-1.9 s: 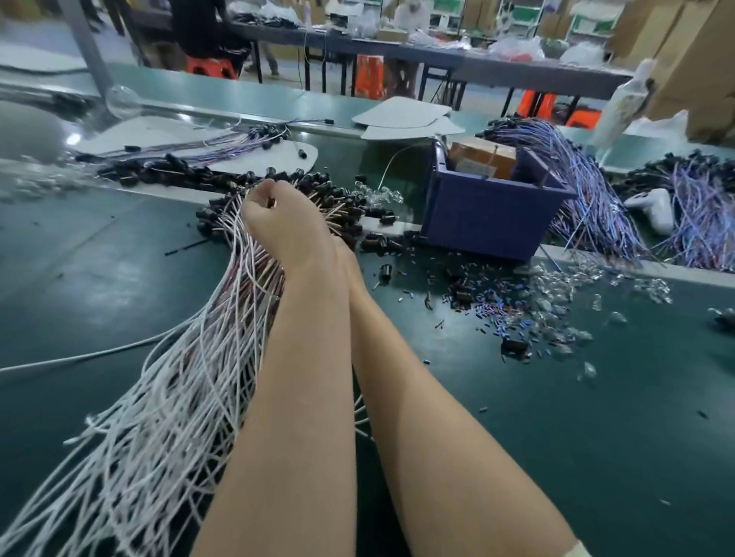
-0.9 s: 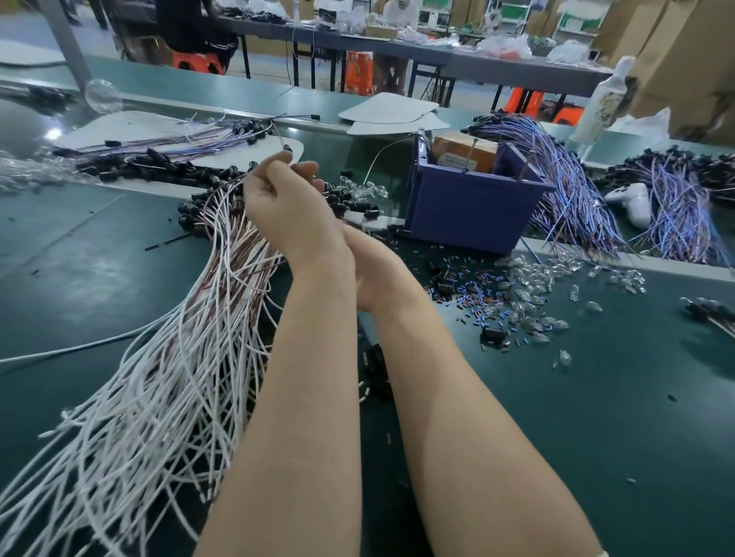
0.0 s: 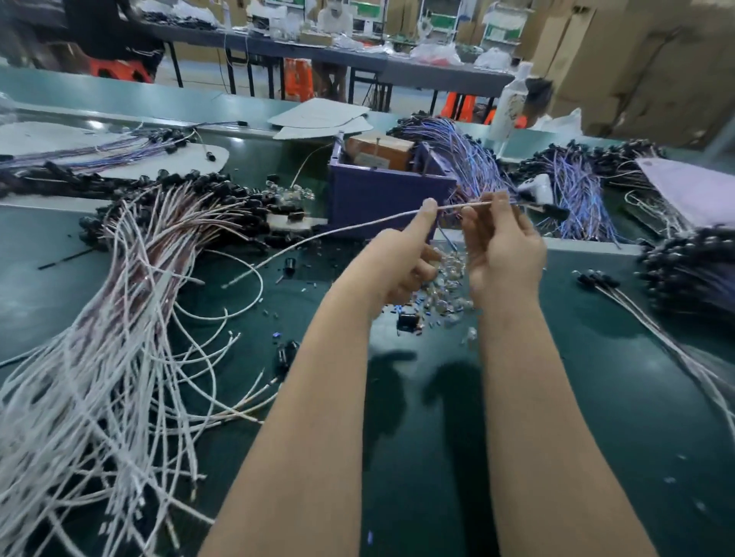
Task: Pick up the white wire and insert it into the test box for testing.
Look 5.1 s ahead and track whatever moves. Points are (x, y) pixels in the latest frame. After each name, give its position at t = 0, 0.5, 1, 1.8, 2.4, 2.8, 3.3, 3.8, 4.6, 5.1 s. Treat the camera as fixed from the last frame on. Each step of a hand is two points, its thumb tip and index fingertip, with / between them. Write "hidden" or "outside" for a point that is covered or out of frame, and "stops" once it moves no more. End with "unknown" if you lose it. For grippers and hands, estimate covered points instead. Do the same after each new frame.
white and brown wire with black socket: (396, 216) (420, 240) (437, 252) (458, 243) (461, 249) (453, 255) (474, 257) (454, 251) (408, 302) (396, 309)
small clear LED bulb: hidden (575, 293) (572, 354) (615, 376) (621, 379) (627, 387) (621, 374) (593, 345) hidden hidden
left hand: (435, 202)/(437, 261) (422, 240)/(438, 240) (425, 247)/(438, 270) (412, 228)/(415, 236) (354, 230)/(372, 228) (307, 242)/(336, 233) (417, 227)/(406, 220) (410, 238)/(426, 221) (354, 252)/(368, 244) (357, 255)/(368, 246)
right hand: (493, 194)/(483, 199) (491, 236)/(483, 240) (476, 244)/(466, 254) (519, 255)/(510, 257) (518, 262)/(509, 266) (529, 268)/(519, 268) (519, 259)/(509, 261) (481, 265)/(470, 275) (439, 283)/(430, 269) (401, 303)/(393, 288)

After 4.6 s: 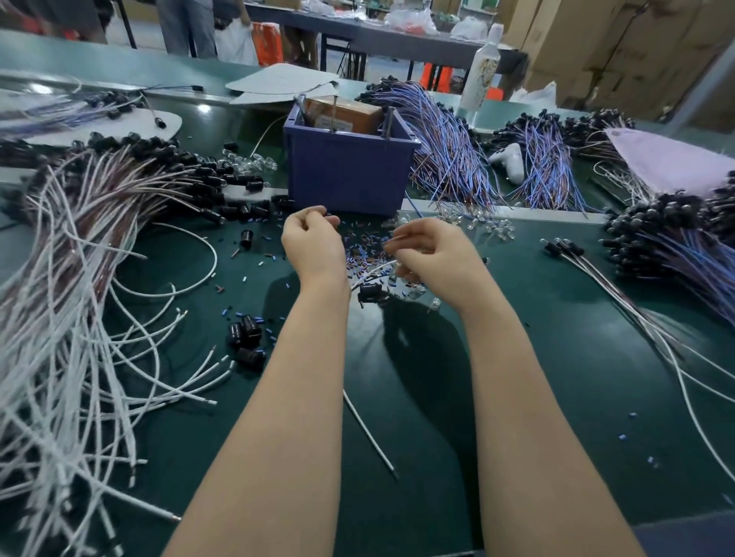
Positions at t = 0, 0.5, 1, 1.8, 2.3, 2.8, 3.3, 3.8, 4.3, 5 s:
white and brown wire with black socket: (370, 273) (359, 281) (350, 258) (377, 233) (346, 258) (404, 185) (352, 238) (351, 265) (360, 266) (362, 268)
left hand: (312, 222)/(326, 212) (315, 225)/(326, 215) (308, 225)/(317, 212) (342, 206)/(352, 222) (315, 203)/(331, 198) (393, 204)/(394, 175) (252, 174)/(283, 200) (261, 181)/(297, 208) (280, 175)/(287, 174) (321, 173)/(326, 164)
right hand: (402, 252)/(392, 238) (363, 275)/(355, 259) (344, 288)/(348, 283) (350, 267)/(350, 266) (363, 249)/(365, 247) (437, 208)/(435, 212) (411, 230)/(410, 233) (409, 243)/(394, 237) (422, 177)/(403, 178) (404, 173)/(403, 169)

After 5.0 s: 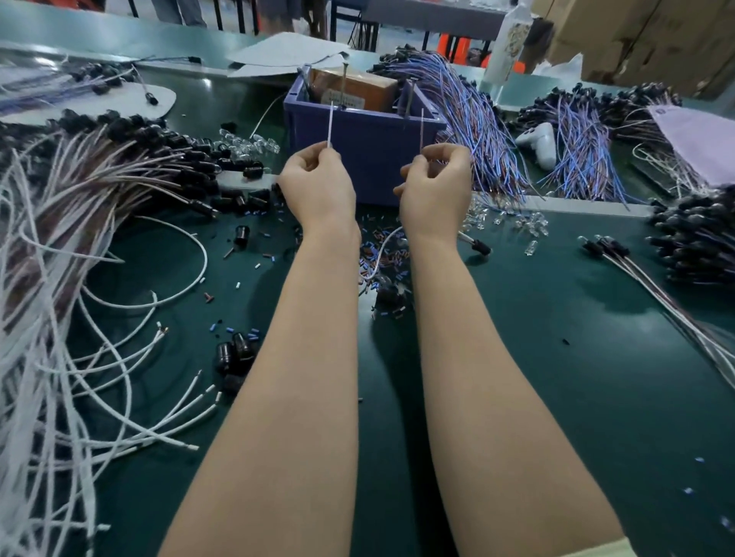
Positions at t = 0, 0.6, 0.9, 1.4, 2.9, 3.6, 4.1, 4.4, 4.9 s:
white and brown wire with black socket: (374, 270) (374, 270) (376, 269) (376, 269) (376, 267) (352, 299) (343, 303) (257, 234) (294, 284)
left hand: (328, 158)/(333, 148) (339, 157)/(341, 144) (342, 156)/(344, 144) (342, 158)/(346, 146) (343, 150)/(348, 140) (309, 178)/(320, 172) (304, 142)/(327, 145) (394, 103)/(374, 61) (410, 225)/(416, 230)
right hand: (426, 159)/(426, 154) (413, 160)/(408, 149) (413, 160)/(408, 149) (418, 158)/(410, 149) (417, 151)/(405, 132) (446, 238)/(444, 199) (418, 229)/(406, 219) (377, 213)/(390, 206) (421, 209)/(415, 221)

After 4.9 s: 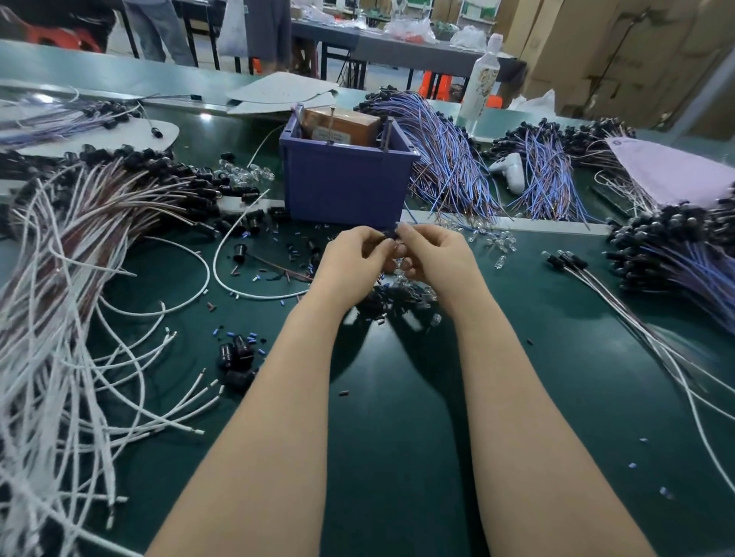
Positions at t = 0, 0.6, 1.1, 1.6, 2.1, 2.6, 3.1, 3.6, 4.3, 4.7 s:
white and brown wire with black socket: (287, 295) (281, 293) (283, 296) (284, 291) (287, 284) (288, 283) (290, 288) (289, 296) (290, 297) (288, 310)
left hand: (390, 242)/(395, 246) (370, 224)/(371, 228) (378, 227)/(371, 225) (371, 220)/(374, 208) (366, 241)/(378, 230) (374, 240)/(386, 227) (376, 231)/(382, 224) (382, 228)/(383, 232) (385, 236)/(392, 245) (381, 230)/(387, 241)
right hand: (399, 228)/(394, 239) (424, 205)/(418, 215) (420, 246)/(414, 245) (393, 276)/(389, 273) (408, 257)/(409, 250) (402, 239)/(387, 232) (396, 223)/(394, 229) (392, 224)/(391, 231) (401, 221)/(399, 224) (386, 227)/(385, 231)

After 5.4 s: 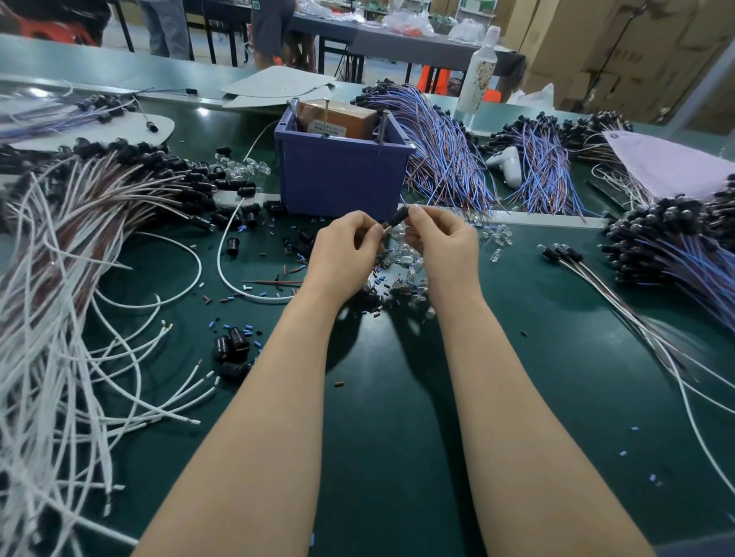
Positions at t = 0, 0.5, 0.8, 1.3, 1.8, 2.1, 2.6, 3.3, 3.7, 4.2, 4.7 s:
white and brown wire with black socket: (285, 299) (285, 298) (284, 296) (272, 303) (289, 300) (289, 284) (286, 284) (287, 300) (289, 303) (288, 306) (285, 308)
left hand: (376, 224)/(381, 236) (377, 224)/(382, 236) (378, 227)/(383, 241) (389, 231)/(388, 238) (379, 232)/(383, 202) (375, 228)/(380, 218) (371, 230)/(381, 218) (381, 222)/(386, 229) (384, 228)/(382, 236) (374, 227)/(379, 235) (386, 230)/(389, 233)
right hand: (411, 211)/(406, 212) (392, 214)/(393, 219) (398, 211)/(399, 215) (391, 217)/(389, 222) (380, 219)/(379, 229) (406, 223)/(393, 218) (398, 229)/(380, 220) (391, 217)/(386, 222) (395, 219)/(390, 225) (384, 223)/(380, 232) (396, 219)/(391, 226)

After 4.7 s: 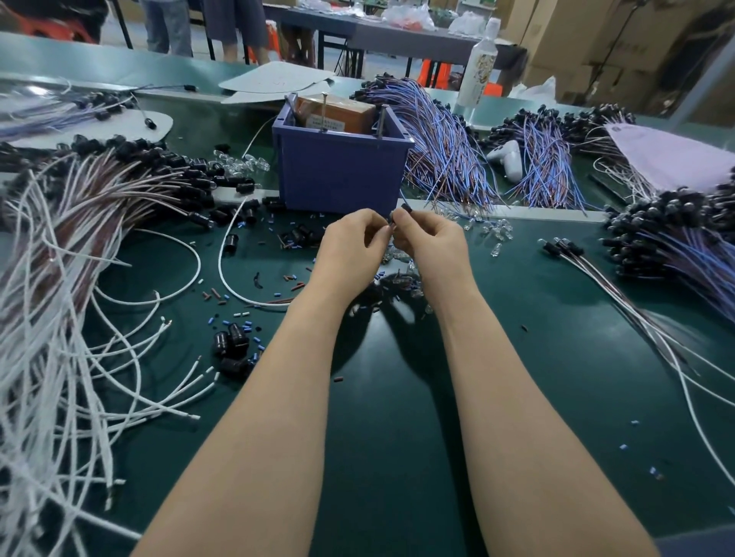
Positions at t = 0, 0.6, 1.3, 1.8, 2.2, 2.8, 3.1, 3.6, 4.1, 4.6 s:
white and brown wire with black socket: (285, 304) (286, 307) (287, 307) (290, 279) (290, 256) (291, 269) (291, 280) (290, 284) (293, 285) (287, 254)
left hand: (385, 225)/(388, 229) (379, 224)/(382, 231) (379, 232)/(379, 239) (372, 227)/(379, 213) (371, 225)/(376, 212) (373, 216)/(378, 206) (374, 218)/(379, 219) (374, 221)/(374, 227) (383, 232)/(382, 220) (368, 222)/(371, 209)
right hand: (395, 214)/(390, 221) (391, 215)/(386, 221) (393, 216)/(390, 220) (388, 215)/(379, 210) (396, 223)/(391, 210) (392, 210)/(388, 212) (387, 214)/(382, 220) (387, 215)/(384, 219) (393, 211)/(390, 217) (399, 214)/(398, 201)

